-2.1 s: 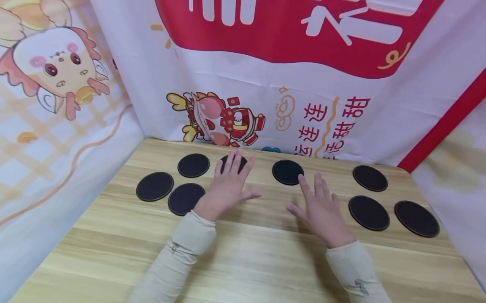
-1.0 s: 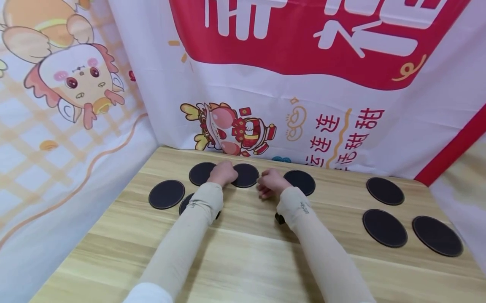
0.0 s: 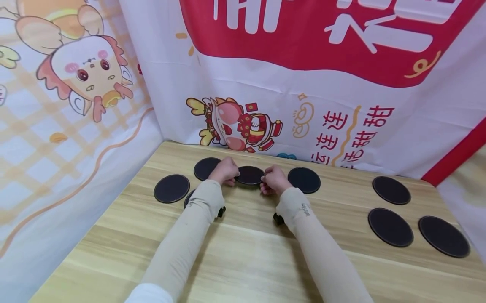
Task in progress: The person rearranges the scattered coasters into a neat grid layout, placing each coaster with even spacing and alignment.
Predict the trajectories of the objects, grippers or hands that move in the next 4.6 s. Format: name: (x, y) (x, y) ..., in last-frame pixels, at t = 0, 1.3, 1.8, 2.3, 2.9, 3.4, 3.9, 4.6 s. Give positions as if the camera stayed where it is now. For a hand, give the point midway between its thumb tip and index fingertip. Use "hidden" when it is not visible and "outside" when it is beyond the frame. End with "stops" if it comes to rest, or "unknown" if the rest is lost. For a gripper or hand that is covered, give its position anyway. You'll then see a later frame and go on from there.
greenish-black round coaster: (304, 180) (304, 180) (304, 180) (304, 180) (305, 180) (301, 175) (295, 175) (287, 184)
left hand: (234, 172) (233, 179) (263, 171) (285, 171) (289, 169) (284, 170) (279, 172) (273, 181)
right hand: (259, 174) (261, 181) (293, 173) (320, 182) (315, 182) (311, 175) (305, 174) (297, 183)

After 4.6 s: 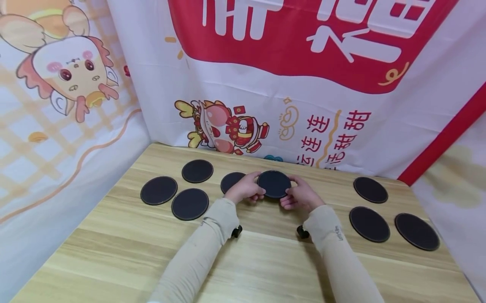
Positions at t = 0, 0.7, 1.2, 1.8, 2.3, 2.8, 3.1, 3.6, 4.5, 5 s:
dark round coaster: (369, 224) (369, 224) (369, 224) (369, 224) (369, 224) (369, 224) (369, 224) (369, 224) (366, 219) (355, 206)
left hand: (260, 181) (257, 185) (256, 186) (255, 185) (266, 183) (271, 193) (273, 194) (318, 201) (347, 207) (335, 200)
right hand: (283, 183) (279, 187) (279, 187) (284, 186) (316, 197) (351, 209) (372, 212) unknown

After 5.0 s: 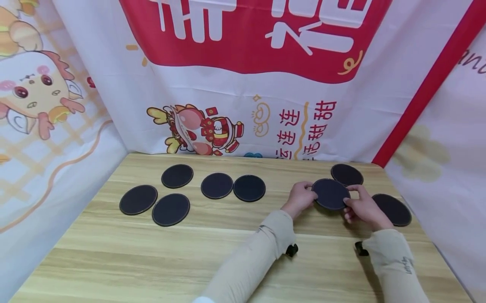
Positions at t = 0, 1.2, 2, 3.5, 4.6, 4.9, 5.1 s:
dark round coaster: (331, 194) (290, 182) (287, 189) (282, 192) stops
dark round coaster: (391, 210) (391, 210) (391, 210) (391, 210) (390, 209) (369, 206) (366, 207)
left hand: (311, 191) (276, 181) (271, 189) (268, 189) (270, 190) (276, 192) (300, 198)
right hand: (341, 193) (301, 180) (296, 187) (294, 191) (357, 206) (353, 202) (363, 202)

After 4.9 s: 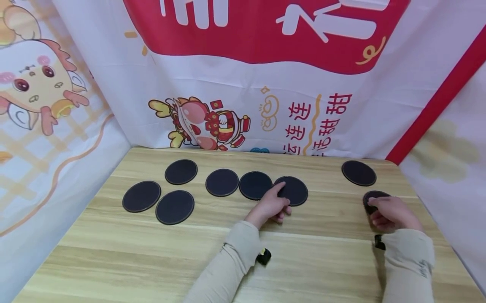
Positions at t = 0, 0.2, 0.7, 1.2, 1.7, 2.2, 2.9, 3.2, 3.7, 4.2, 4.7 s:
dark round coaster: (383, 207) (379, 207) (379, 206) (370, 201) (344, 188) (334, 185) (335, 187) (334, 189) (330, 188) (328, 190) (326, 191)
left hand: (285, 191) (310, 198) (358, 200) (349, 196) (326, 186) (316, 183) (317, 188) (316, 189) (312, 190) stops
right hand: (367, 203) (377, 203) (391, 210) (382, 205) (356, 191) (345, 185) (345, 186) (344, 188) (340, 187) (337, 189) (339, 191)

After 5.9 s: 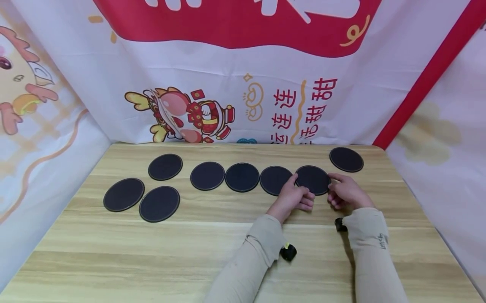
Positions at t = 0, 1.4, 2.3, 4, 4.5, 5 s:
left hand: (299, 182) (261, 180) (220, 171) unknown
right hand: (324, 180) (323, 182) (324, 181) (358, 166) (356, 166) (351, 168)

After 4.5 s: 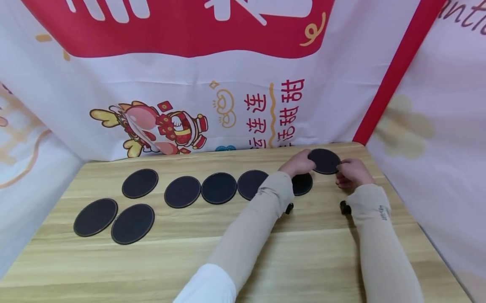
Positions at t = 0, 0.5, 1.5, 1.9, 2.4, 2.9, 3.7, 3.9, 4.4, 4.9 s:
dark round coaster: (324, 161) (321, 163) (326, 165) (318, 163) (272, 162) (245, 168) (191, 202) (180, 217) (166, 234) (162, 240)
left hand: (308, 156) (306, 160) (310, 164) (311, 164) (259, 156) (229, 161) (176, 195) (165, 207) (154, 227) (152, 230)
right hand: (335, 165) (330, 168) (334, 170) (329, 167) (288, 161) (260, 167) (209, 196) (197, 210) (184, 229) (181, 235)

